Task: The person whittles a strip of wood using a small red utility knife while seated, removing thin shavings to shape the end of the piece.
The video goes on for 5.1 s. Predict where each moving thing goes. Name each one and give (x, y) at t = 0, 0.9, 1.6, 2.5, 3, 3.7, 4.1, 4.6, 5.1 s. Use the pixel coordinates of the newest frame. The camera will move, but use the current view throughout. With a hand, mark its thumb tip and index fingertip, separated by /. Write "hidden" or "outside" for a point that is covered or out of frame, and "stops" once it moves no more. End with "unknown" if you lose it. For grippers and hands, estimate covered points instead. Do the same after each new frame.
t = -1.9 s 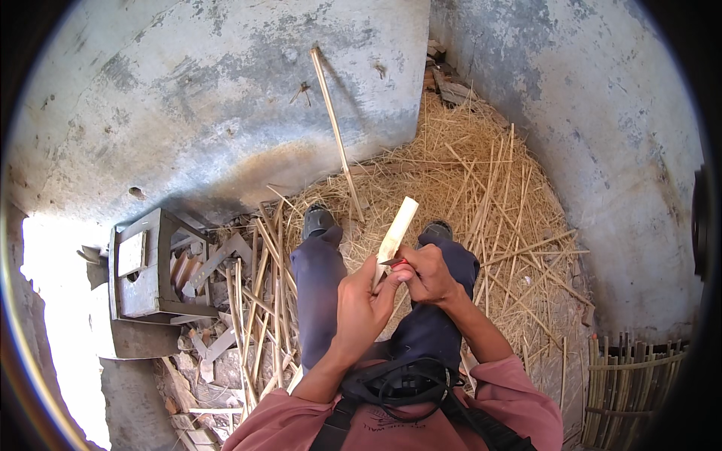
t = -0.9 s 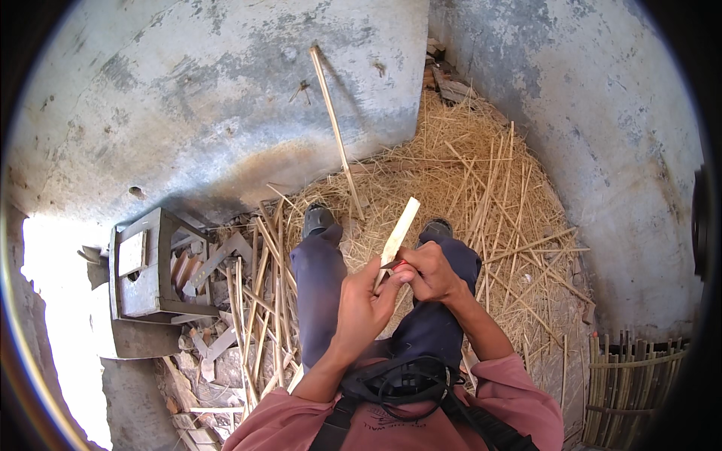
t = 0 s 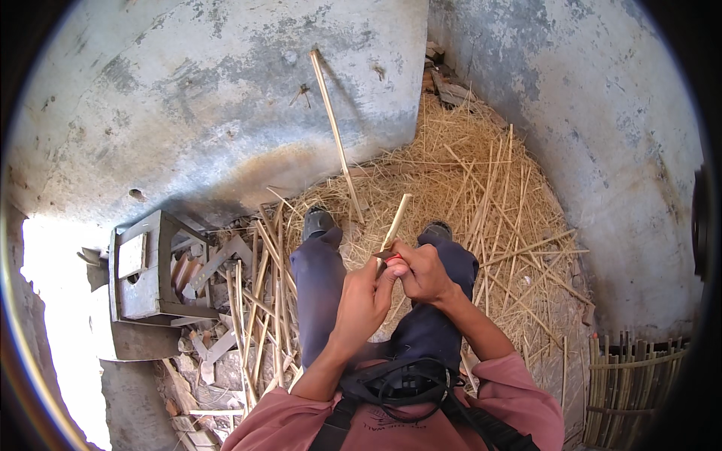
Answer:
pale bamboo strip with a wide end: (391, 235) (406, 245) (397, 238) (401, 237) (399, 235) (400, 234) (399, 233) (397, 233) (404, 238)
red utility knife: (394, 257) (434, 239) (420, 246) (405, 249) (400, 250) (409, 246) (404, 247) (399, 247) (399, 254)
left hand: (402, 267)/(396, 263) (404, 272)/(409, 250) (387, 264)/(396, 248) (412, 274)/(393, 231) (408, 268)/(392, 233) (413, 267)/(389, 224) (410, 266)/(386, 224) (405, 261)/(385, 225) (411, 264)/(403, 256)
right hand: (391, 262)/(388, 255) (412, 246)/(410, 235) (411, 249)/(405, 238) (401, 256)/(401, 253) (402, 259)/(394, 247) (405, 254)/(404, 252) (400, 251)/(402, 251) (395, 254)/(400, 252) (399, 263)/(394, 258)

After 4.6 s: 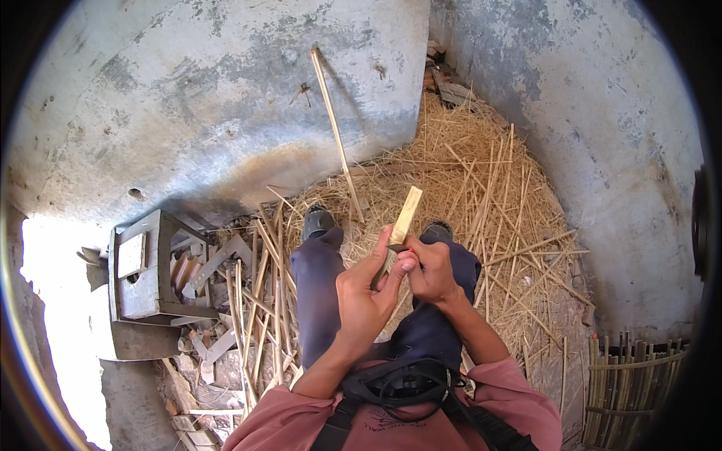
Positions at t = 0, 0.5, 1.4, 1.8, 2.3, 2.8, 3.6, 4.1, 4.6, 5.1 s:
pale bamboo strip with a wide end: (398, 235) (405, 240) (407, 237) (408, 237) (409, 240) (411, 243) (373, 251) (371, 246) (371, 250) (377, 254)
red utility knife: (400, 248) (401, 255) (405, 250) (403, 253) (404, 256) (434, 235) (409, 253) (456, 221) (459, 233) (414, 258)
left hand: (407, 262)/(387, 227) (413, 266)/(405, 258) (413, 267)/(406, 243) (414, 268)/(413, 258) (413, 271)/(411, 257) (417, 287)/(401, 232) (373, 290)/(377, 281) (378, 288)/(373, 282) (376, 287)/(376, 283) (374, 279)/(385, 280)
right hand: (397, 255)/(401, 254) (401, 265)/(396, 260) (402, 258)/(399, 254) (403, 262)/(390, 247) (404, 267)/(399, 266) (430, 240)/(412, 234) (416, 253)/(394, 236) (474, 204)/(444, 198) (464, 226)/(446, 203) (417, 266)/(401, 238)

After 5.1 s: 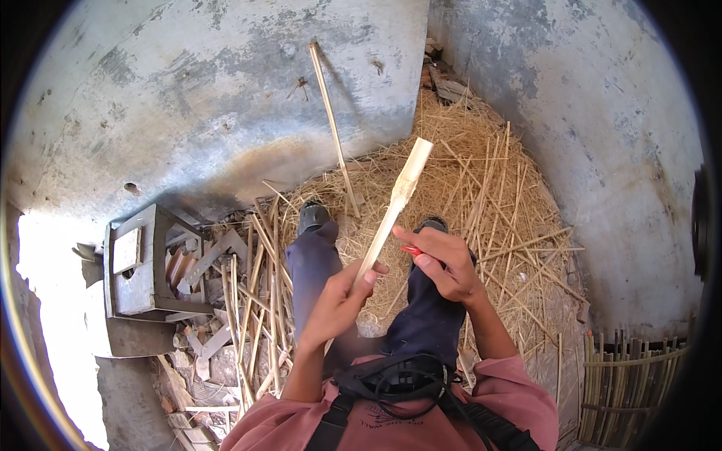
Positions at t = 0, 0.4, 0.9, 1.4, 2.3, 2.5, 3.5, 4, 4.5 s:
red utility knife: (413, 250) (395, 251) (382, 258) (381, 260) (382, 258) (383, 258) (384, 257) (400, 228) (412, 226)
left hand: (372, 272)/(383, 273) (370, 263)/(376, 264) (387, 278)/(365, 248) (387, 272)/(361, 244) (392, 274)/(357, 253) (394, 275)/(360, 253) (393, 280)/(358, 260) (386, 289)/(359, 278) (370, 270)/(377, 279)
right hand: (416, 258)/(399, 230) (391, 261)/(396, 243) (387, 267)/(390, 255) (387, 270)/(385, 259) (387, 269)/(387, 258) (388, 269)/(388, 257) (388, 268)/(386, 256) (405, 235)/(412, 225) (410, 231)/(414, 217)

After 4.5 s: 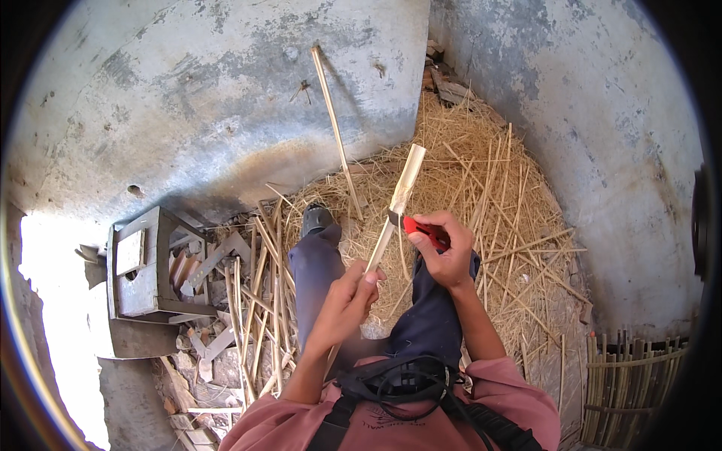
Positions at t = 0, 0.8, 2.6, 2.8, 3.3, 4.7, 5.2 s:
pale bamboo strip with a wide end: (378, 251) (388, 252) (376, 222) (373, 223) (371, 229) (366, 253) (364, 267)
red utility knife: (415, 228) (424, 234) (390, 256) (389, 255) (395, 249) (412, 220) (423, 205)
left hand: (374, 272)/(380, 280) (380, 270)/(392, 284) (368, 271)/(363, 278) (367, 273)/(361, 281) (365, 278)/(357, 287) (351, 319)/(343, 327) (345, 335)/(336, 343)
right hand: (413, 232)/(418, 218) (405, 240)/(403, 232) (385, 266)/(386, 242) (387, 264)/(387, 240) (390, 256)/(392, 235) (405, 225)/(409, 206) (416, 211)/(422, 195)

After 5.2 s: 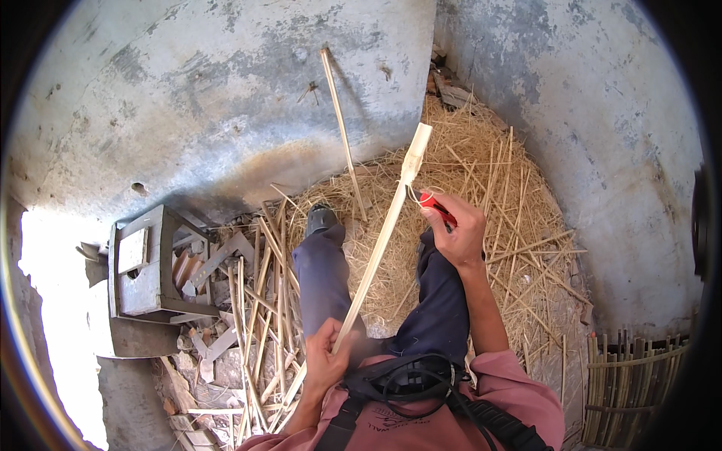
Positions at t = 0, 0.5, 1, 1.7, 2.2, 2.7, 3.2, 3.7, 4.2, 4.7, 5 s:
pale bamboo strip with a wide end: (372, 265) (383, 253) (393, 256) (381, 233) (389, 228) (391, 227) (390, 225) (388, 248) (386, 258) (363, 240) (388, 233)
red utility knife: (431, 203) (435, 209) (439, 214) (414, 236) (399, 250) (400, 249) (409, 239) (426, 220) (437, 211) (425, 229) (402, 250)
left hand: (354, 332)/(345, 340) (354, 313)/(363, 320) (370, 305)/(372, 310) (369, 272)/(371, 283) (373, 269)/(382, 280) (376, 271)/(382, 283) (372, 279)/(372, 294) (371, 299)/(369, 312) (364, 319)/(365, 326) (356, 292)/(358, 294) (366, 285)/(373, 278)
right hand: (425, 208)/(430, 194) (424, 213)/(418, 203) (413, 227)/(411, 216) (411, 242)/(407, 228) (392, 260)/(396, 240) (395, 255)/(401, 236) (402, 245)/(407, 227) (419, 225)/(423, 211) (431, 211)/(435, 200) (417, 235)/(416, 222) (398, 258)/(400, 241)

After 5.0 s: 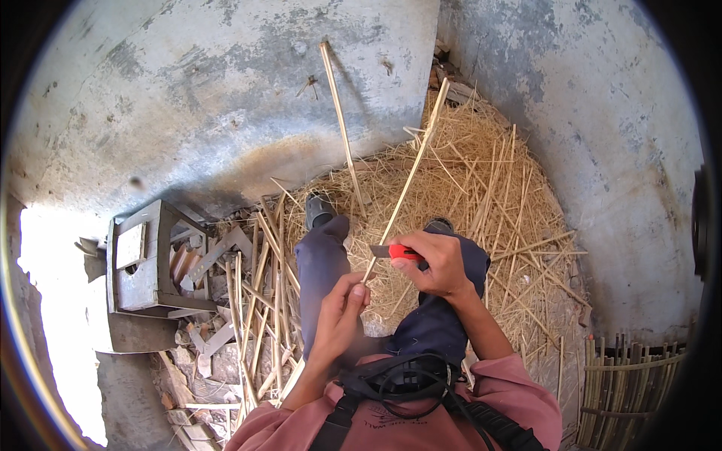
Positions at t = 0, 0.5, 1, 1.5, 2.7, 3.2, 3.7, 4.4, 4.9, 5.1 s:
pale bamboo strip with a wide end: (386, 233) (388, 230) (382, 225) (380, 228) (384, 245) (385, 254) (375, 243) (392, 248) (401, 231) (394, 231)
red utility knife: (399, 251) (391, 260) (388, 255) (393, 248) (421, 221) (437, 200) (468, 198) (457, 193) (451, 208) (453, 205)
left hand: (362, 286)/(369, 279) (364, 276)/(360, 271) (364, 268)/(360, 268) (362, 273)/(358, 273) (355, 294)/(350, 295) (352, 311)/(345, 311) (346, 306)/(349, 302) (360, 310)/(354, 298) (393, 244)/(406, 245) (393, 247)/(395, 256)
right hand: (395, 260)/(397, 241) (384, 272)/(391, 252) (384, 265)/(391, 248) (387, 256)/(397, 238) (412, 225)/(420, 214) (433, 201)/(437, 191) (452, 205)/(447, 198) (423, 208)/(423, 184) (437, 200)/(439, 180) (443, 213)/(446, 201)

